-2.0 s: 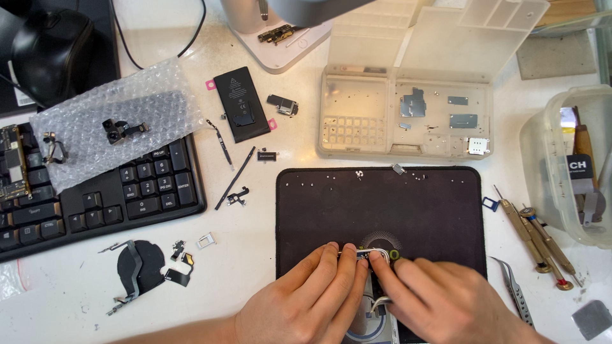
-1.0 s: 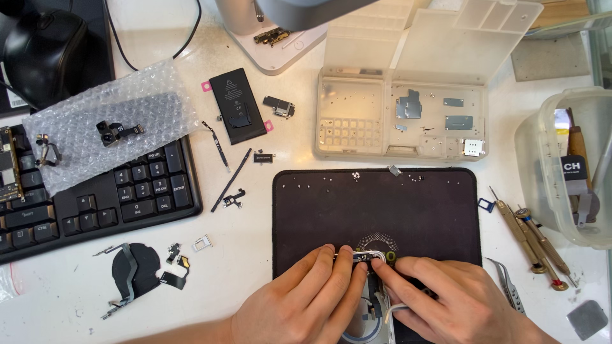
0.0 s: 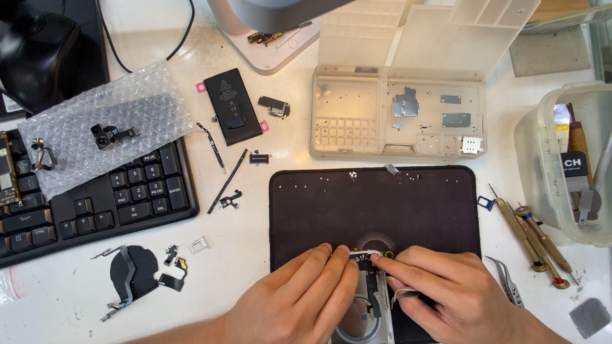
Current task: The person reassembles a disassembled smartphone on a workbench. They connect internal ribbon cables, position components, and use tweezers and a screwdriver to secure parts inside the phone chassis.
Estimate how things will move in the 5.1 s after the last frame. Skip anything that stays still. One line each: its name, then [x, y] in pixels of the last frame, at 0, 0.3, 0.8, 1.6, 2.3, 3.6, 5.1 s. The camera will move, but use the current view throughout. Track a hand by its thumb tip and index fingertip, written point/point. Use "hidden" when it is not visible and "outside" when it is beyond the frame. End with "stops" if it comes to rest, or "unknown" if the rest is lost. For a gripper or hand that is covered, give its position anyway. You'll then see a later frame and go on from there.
white phone chassis: [363, 306] [361, 309] [360, 312] [361, 313] [360, 315] [367, 322] [359, 315]
gold precision screwdriver: [543, 241] [543, 241] hidden hidden hidden [555, 242] [466, 209]
curved metal tweezers: [409, 292] [428, 288] [493, 283] [499, 290] [505, 286] hidden hidden
left hand: [339, 294]/[348, 261] [333, 291]/[347, 252] [332, 287]/[349, 255] [334, 300]/[365, 260] [343, 323]/[367, 272] [351, 299]/[362, 272] [179, 206]/[181, 196]
right hand: [399, 292]/[381, 258] [399, 284]/[383, 251] [454, 255]/[438, 230] [453, 242]/[438, 222] [510, 213]/[460, 212] [525, 252]/[538, 240] [453, 212]/[480, 151]

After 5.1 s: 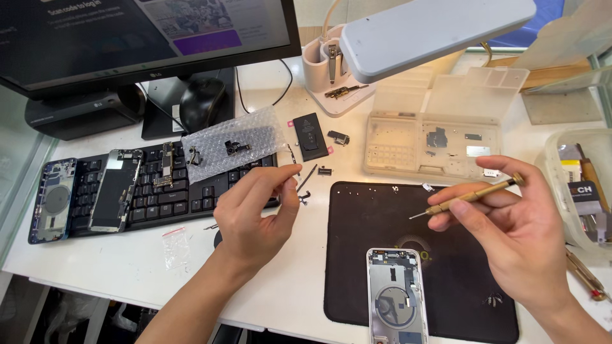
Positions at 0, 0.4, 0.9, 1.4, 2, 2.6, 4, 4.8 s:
gold precision screwdriver: [469, 197] [490, 198] [473, 203] [473, 202] [442, 194] [444, 208] [433, 214] [421, 220]
left hand: [290, 175]/[293, 167] [324, 207]/[330, 195] [359, 237]/[365, 224] [365, 260]/[370, 245] [352, 227]/[357, 217] [377, 237]/[375, 215] [368, 239]/[370, 224] [375, 244]/[371, 237]
right hand: [463, 204]/[478, 162] [480, 206]/[516, 154] [464, 213]/[488, 173] [468, 207]/[494, 196] [443, 199]/[460, 190] [444, 211]/[459, 197] [435, 214]/[443, 200] [423, 220]/[429, 208]

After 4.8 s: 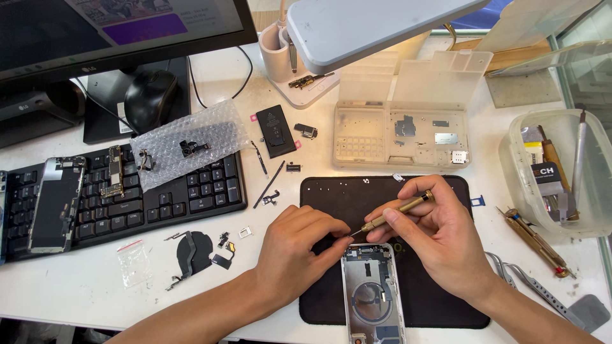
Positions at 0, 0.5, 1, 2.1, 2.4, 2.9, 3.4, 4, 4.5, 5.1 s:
white phone chassis: [372, 298] [372, 298] [372, 298] [371, 297] [374, 308] [373, 320] [382, 303] [384, 294] [390, 293] [391, 295]
gold precision screwdriver: [392, 214] [392, 214] [392, 215] [441, 266] [470, 334] [496, 337] [399, 304] [382, 288] stops
left hand: [347, 242]/[343, 235] [350, 246]/[343, 236] [347, 244]/[341, 240] [342, 330]/[365, 296] [311, 309]/[351, 258] [353, 295]/[430, 263] [336, 333]/[355, 247] [322, 299]/[341, 279] [326, 300]/[341, 276] [330, 302]/[342, 279]
right hand: [394, 213]/[400, 201] [392, 214]/[398, 200] [391, 215]/[398, 202] [457, 287]/[477, 283] [469, 338]/[480, 328] [496, 334]/[508, 334] [401, 310]/[407, 304] [384, 295]/[388, 288] [379, 297]/[384, 286] [377, 299]/[380, 286]

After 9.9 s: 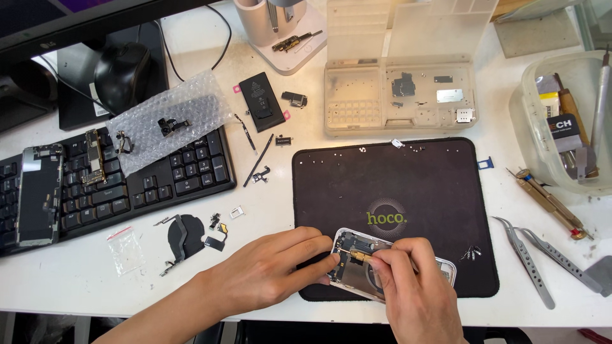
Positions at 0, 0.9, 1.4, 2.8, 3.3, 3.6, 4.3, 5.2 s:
gold precision screwdriver: [375, 261] [374, 261] [375, 261] [375, 262] [400, 266] [484, 284] [395, 285] [426, 197]
left hand: [324, 286]/[335, 257] [323, 283]/[334, 257] [323, 284]/[334, 257] [322, 285]/[334, 257] [323, 285]/[331, 259] [328, 296]/[331, 262] [338, 303]/[330, 237] [336, 300]/[335, 235]
right hand: [374, 266]/[381, 256] [372, 265]/[378, 256] [372, 266]/[376, 254] [369, 264]/[376, 255] [403, 276]/[409, 259] [487, 274]/[486, 263] [400, 296]/[396, 277] [434, 207]/[431, 186]

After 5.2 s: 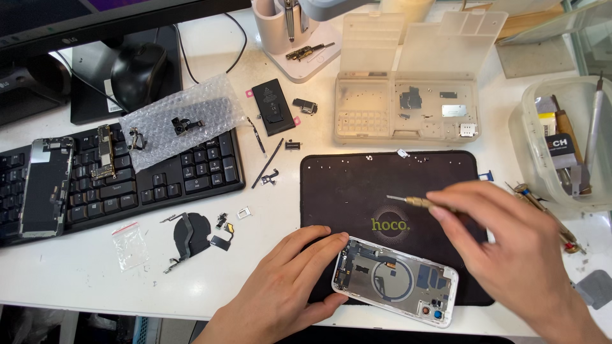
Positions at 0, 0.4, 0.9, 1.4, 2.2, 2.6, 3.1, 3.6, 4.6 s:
white phone chassis: [395, 281] [398, 281] [391, 268] [386, 267] [387, 267] [387, 267] [388, 268] [388, 270] [397, 264]
gold precision screwdriver: [432, 204] [395, 193] [388, 201] [381, 237] [378, 239] [377, 239] [376, 239] [375, 240] [380, 267]
left hand: [342, 301]/[344, 237] [369, 309]/[370, 242] [360, 310]/[349, 237] [337, 249]/[330, 237] [336, 251]/[331, 241] [335, 252]/[330, 242] [335, 253]/[330, 245] [335, 254]/[330, 246] [343, 299]/[341, 228]
right hand: [439, 214]/[438, 194] [399, 202]/[393, 187] [391, 209]/[384, 195] [387, 240]/[375, 228] [382, 244]/[370, 232] [383, 244]/[373, 231] [377, 245]/[367, 233] [378, 247]/[370, 235] [385, 283]/[381, 261]

